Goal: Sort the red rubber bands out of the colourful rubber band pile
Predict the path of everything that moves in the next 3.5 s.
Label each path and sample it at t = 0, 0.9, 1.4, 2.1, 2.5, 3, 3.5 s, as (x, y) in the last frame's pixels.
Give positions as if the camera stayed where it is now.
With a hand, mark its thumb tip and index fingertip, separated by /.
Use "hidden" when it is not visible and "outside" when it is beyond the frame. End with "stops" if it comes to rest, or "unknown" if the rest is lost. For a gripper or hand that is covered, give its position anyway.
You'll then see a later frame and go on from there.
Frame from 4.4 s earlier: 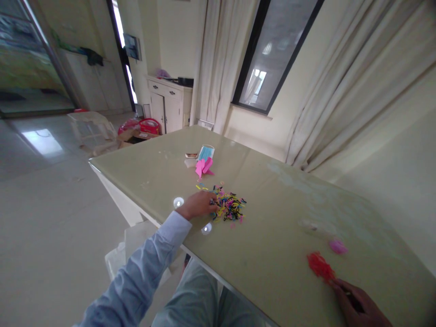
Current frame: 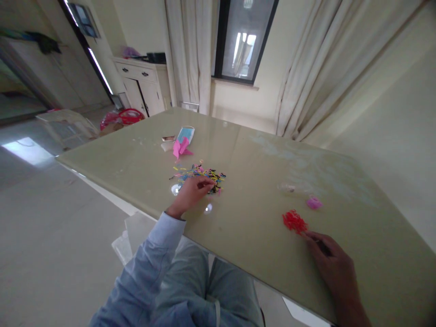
red rubber band: hidden hidden hidden (216, 189) (244, 214) (272, 208) (296, 219)
left hand: (214, 187)/(215, 186) (192, 186)/(200, 187) (194, 183)/(197, 181) (212, 193)/(215, 192) (239, 214)/(244, 215) (274, 210)/(269, 208) (292, 223)/(292, 225)

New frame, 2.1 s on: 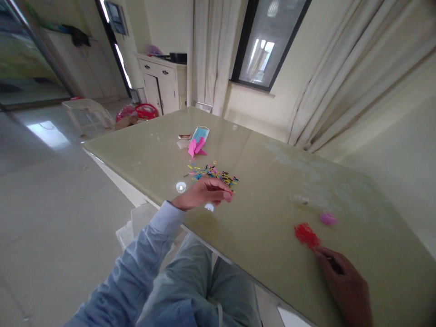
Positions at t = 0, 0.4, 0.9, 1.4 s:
red rubber band: (232, 193) (260, 221) (287, 219) (308, 233)
left hand: (230, 196)/(230, 195) (256, 220)/(259, 222) (290, 221)/(283, 218) (303, 236)/(303, 239)

